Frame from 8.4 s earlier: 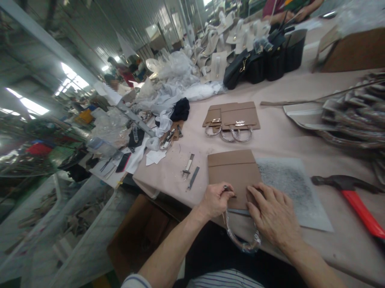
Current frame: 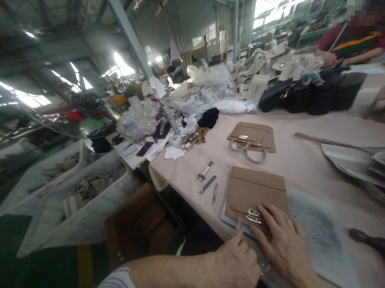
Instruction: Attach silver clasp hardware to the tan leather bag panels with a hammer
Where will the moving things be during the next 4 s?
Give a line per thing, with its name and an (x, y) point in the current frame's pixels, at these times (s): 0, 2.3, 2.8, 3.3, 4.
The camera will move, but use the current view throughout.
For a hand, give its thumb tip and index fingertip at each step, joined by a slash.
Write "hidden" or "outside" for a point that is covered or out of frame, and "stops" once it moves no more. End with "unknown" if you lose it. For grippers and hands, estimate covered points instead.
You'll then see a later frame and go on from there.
tan leather bag panel with handle: (257, 196) (262, 210) (265, 207) (266, 215) (261, 217)
small steel caliper: (206, 171) (228, 198) (228, 198) (226, 208) (224, 211)
left hand: (257, 282)/(252, 269) (232, 195)/(229, 196) (233, 196)/(230, 197) (231, 208)/(227, 206) (230, 215)/(227, 210)
right hand: (259, 224)/(260, 208) (235, 228)/(237, 233) (241, 230)/(244, 235) (244, 247)/(246, 233) (240, 249)/(245, 241)

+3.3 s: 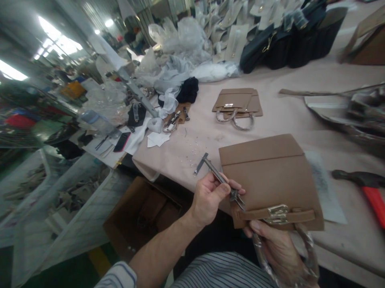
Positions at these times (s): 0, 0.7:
left hand: (232, 185)/(226, 183) (232, 193)/(226, 187)

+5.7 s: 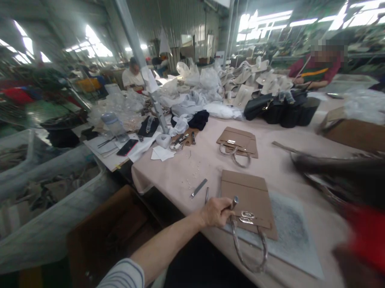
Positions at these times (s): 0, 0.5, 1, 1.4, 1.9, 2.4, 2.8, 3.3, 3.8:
tan leather bag panel with handle: (247, 203) (247, 203) (249, 205) (246, 211) (247, 210) (246, 207) (244, 205) (243, 208) (241, 205)
small steel caliper: (233, 205) (231, 205) (221, 187) (249, 199) (246, 200) (247, 198) (247, 197) (243, 200) (244, 201)
left hand: (232, 212)/(233, 210) (231, 213)/(235, 210) (227, 191)/(227, 195) (257, 204)/(256, 208) (255, 206)/(251, 210) (255, 203)/(254, 207) (257, 204)/(256, 207) (252, 206)/(252, 208) (254, 209)/(253, 210)

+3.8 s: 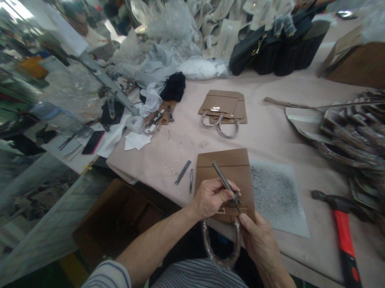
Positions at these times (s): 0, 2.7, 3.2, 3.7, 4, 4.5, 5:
tan leather bag panel with handle: (226, 184) (212, 177) (212, 177) (212, 177) (213, 181) (212, 181) (228, 174)
red-handled claw hammer: (342, 224) hidden hidden hidden (326, 215) stops
small steel caliper: (226, 182) (236, 189) (238, 186) (237, 189) (216, 171) (172, 157) (173, 160)
left hand: (236, 193)/(237, 191) (235, 197)/(234, 198) (235, 198)/(236, 198) (235, 199)/(236, 198) (222, 175)/(226, 177) (171, 164)/(170, 166) (212, 201)/(217, 194)

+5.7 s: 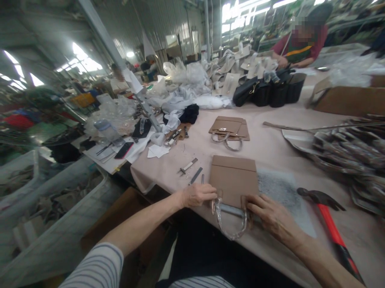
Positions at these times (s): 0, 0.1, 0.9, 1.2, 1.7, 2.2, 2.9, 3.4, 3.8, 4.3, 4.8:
flat steel blade tool: (196, 176) (196, 176) (196, 176) (198, 173) (208, 170) (223, 175) (225, 176) (227, 176) (227, 176) (230, 176) (233, 173)
left hand: (212, 196)/(217, 199) (213, 199)/(218, 201) (198, 181)/(200, 178) (195, 182)/(194, 180) (212, 178)/(208, 174) (230, 189)/(226, 184) (229, 190)/(228, 188) stops
right hand: (261, 210)/(247, 208) (261, 211)/(245, 206) (254, 202)/(247, 196) (255, 202)/(249, 195) stops

